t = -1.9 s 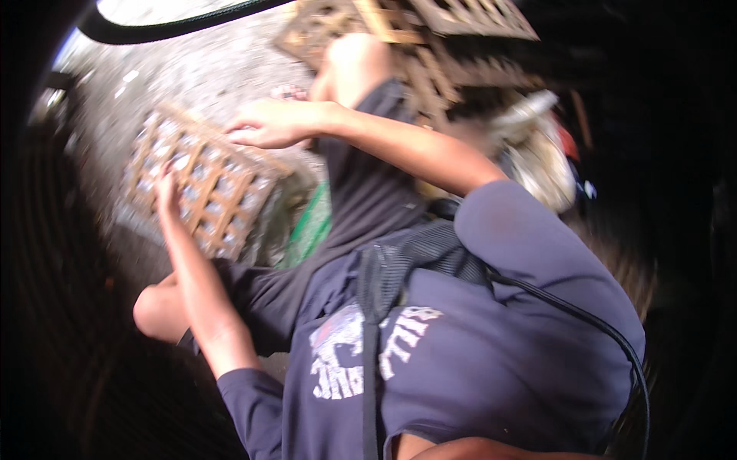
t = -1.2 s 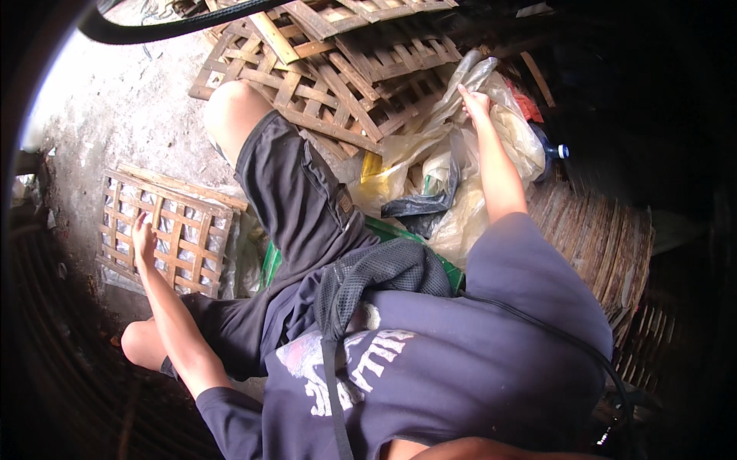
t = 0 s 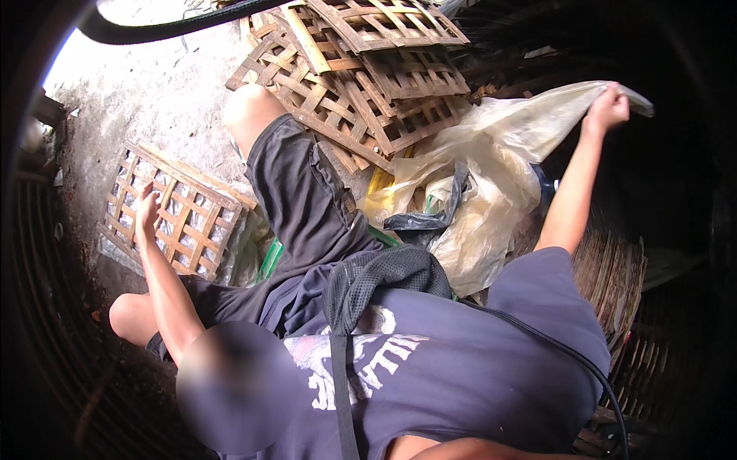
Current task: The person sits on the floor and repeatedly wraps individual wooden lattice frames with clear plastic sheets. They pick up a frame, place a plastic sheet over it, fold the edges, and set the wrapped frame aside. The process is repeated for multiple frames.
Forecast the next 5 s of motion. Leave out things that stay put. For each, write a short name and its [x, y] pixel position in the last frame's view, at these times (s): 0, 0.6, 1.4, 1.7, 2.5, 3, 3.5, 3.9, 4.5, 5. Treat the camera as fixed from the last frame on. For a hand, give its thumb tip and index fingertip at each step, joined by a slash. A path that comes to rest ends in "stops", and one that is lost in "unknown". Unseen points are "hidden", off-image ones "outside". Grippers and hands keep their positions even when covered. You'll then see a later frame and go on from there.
translucent plastic sheet: [536, 124] [375, 28] [80, 241] [75, 247] [66, 248] [70, 255] [159, 222] [158, 235] [174, 238] [171, 230]
left hand: [154, 193]/[151, 182] [113, 151]/[115, 126] [54, 241]/[55, 236] [55, 227]/[54, 222] [34, 303]/[39, 288] [41, 304]/[46, 292] [99, 252]/[104, 252] [112, 260]/[114, 263] [164, 275]/[154, 283] [164, 277]/[160, 281]

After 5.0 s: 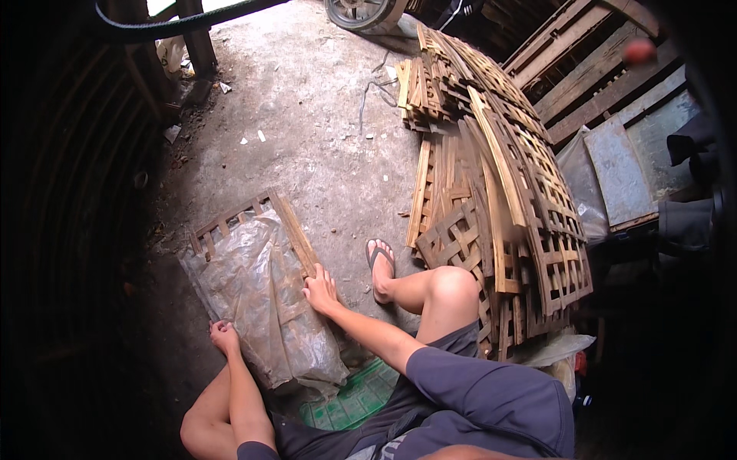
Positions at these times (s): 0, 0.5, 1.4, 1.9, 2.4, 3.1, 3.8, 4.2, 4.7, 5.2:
translucent plastic sheet: [267, 299] [267, 302] [282, 309] stops
brown wooden lattice frame: [539, 201] [539, 201] [539, 201] [539, 201] [543, 217] [566, 173] [581, 168] [592, 165] [593, 191] [613, 170]
left hand: [229, 325]/[222, 324] [231, 316]/[215, 307] unknown
right hand: [305, 291]/[308, 284] [310, 267]/[318, 257] [417, 299]/[410, 292] [492, 311]/[486, 303] [522, 205]/[533, 193] [593, 210]/[592, 210] [613, 178]/[617, 170] [628, 165]/[636, 163] [621, 224]/[626, 228] [648, 195]/[651, 200]

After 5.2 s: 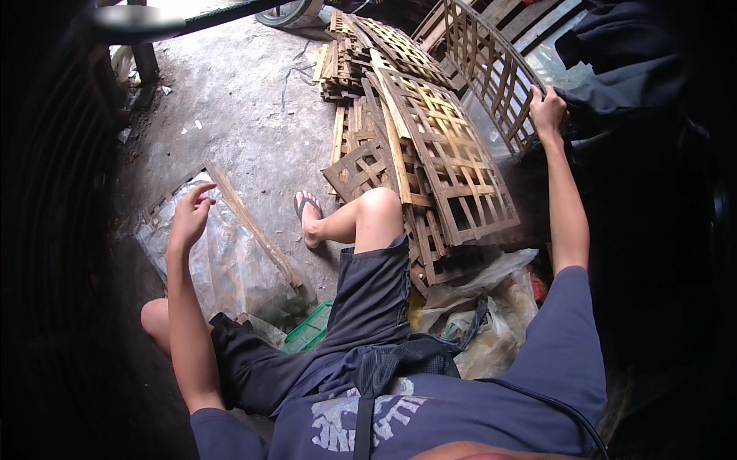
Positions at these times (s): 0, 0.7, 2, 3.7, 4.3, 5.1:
brown wooden lattice frame: [493, 75] [202, 174] [214, 252] [228, 253] stops
stained translucent plastic sheet: hidden hidden hidden [487, 280] [551, 263] [231, 254]
left hand: [207, 201]/[214, 186] [110, 235]/[111, 222] [155, 201]/[161, 186] [150, 193]/[153, 184] [154, 190]/[157, 178] [139, 213]/[146, 200]
right hand: [534, 85]/[542, 92] [289, 98]/[290, 108] [288, 270]/[299, 269] [502, 274]/[503, 275] [610, 217]/[608, 217] [148, 214]/[147, 207]

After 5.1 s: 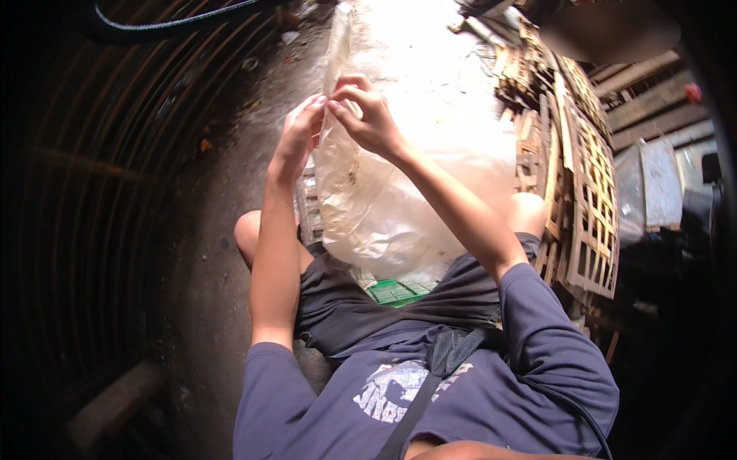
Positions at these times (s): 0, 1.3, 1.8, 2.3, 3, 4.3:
stained translucent plastic sheet: [397, 184] [456, 212] [405, 172] [349, 201] [344, 200] [353, 174]
left hand: [321, 101]/[329, 94] [443, 152]/[460, 150] [353, 126]/[343, 121] [314, 190]/[306, 182] [300, 187]/[297, 189] [299, 142]/[303, 154]
right hand: [333, 106]/[334, 100] [527, 147]/[539, 125] [349, 81]/[343, 75] [370, 167]/[372, 150] [390, 163]/[399, 160] [403, 159]/[410, 152]

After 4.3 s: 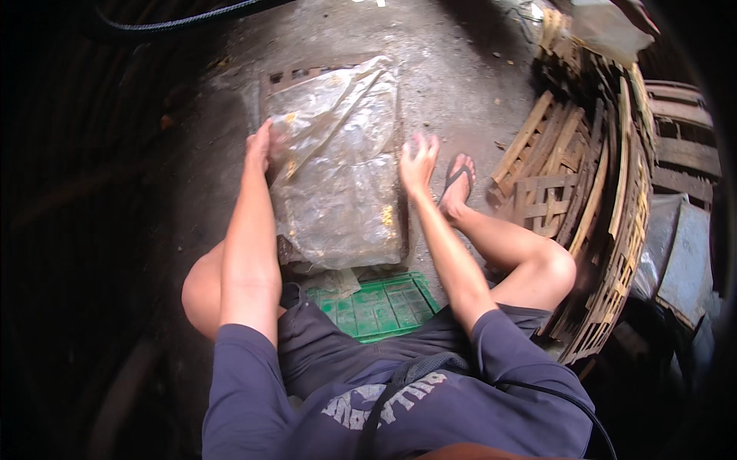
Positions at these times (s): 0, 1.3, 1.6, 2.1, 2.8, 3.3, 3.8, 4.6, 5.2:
wooden lattice frame with yellow slats: [624, 230] [624, 230] [624, 230] [624, 230] [597, 230] [602, 206] [649, 253] [509, 83] [325, 156]
left hand: [268, 122]/[275, 134] [276, 63]/[260, 53] [257, 30]/[259, 18] [265, 92]/[270, 85] [276, 111]/[280, 106] [279, 117]/[281, 111] [283, 115]/[286, 109] [210, 171]/[216, 158] [202, 176]/[211, 165]
right hand: [402, 146]/[413, 136] [395, 195]/[405, 179] [470, 293]/[475, 272] [543, 355]/[545, 354] [616, 326]/[611, 323] [617, 300]/[612, 300] [684, 346]/[682, 344] unknown

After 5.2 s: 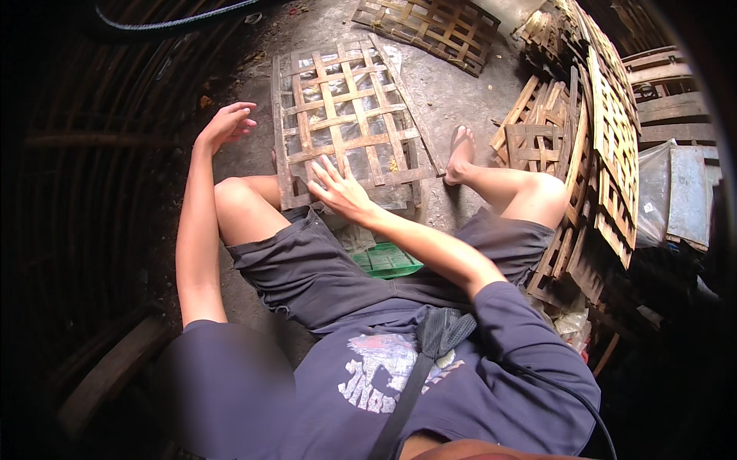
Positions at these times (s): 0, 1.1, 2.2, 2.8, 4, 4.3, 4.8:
wooden lattice frame with yellow slats: [348, 121] [339, 131] [354, 67] [330, 55] [344, 50] [366, 41] [360, 41]
left hand: [248, 111]/[255, 108] [244, 125]/[250, 123] [247, 116]/[253, 115] [327, 36]/[327, 37] [349, 24]/[324, 31] [355, 28]/[346, 28] [367, 35]/[365, 35]
right hand: [323, 192]/[316, 181] [407, 150]/[416, 153] [437, 96]/[448, 110] [335, 85]/[351, 69] [426, 39]/[446, 43] [389, 59]/[402, 38] [386, 71]/[393, 50]

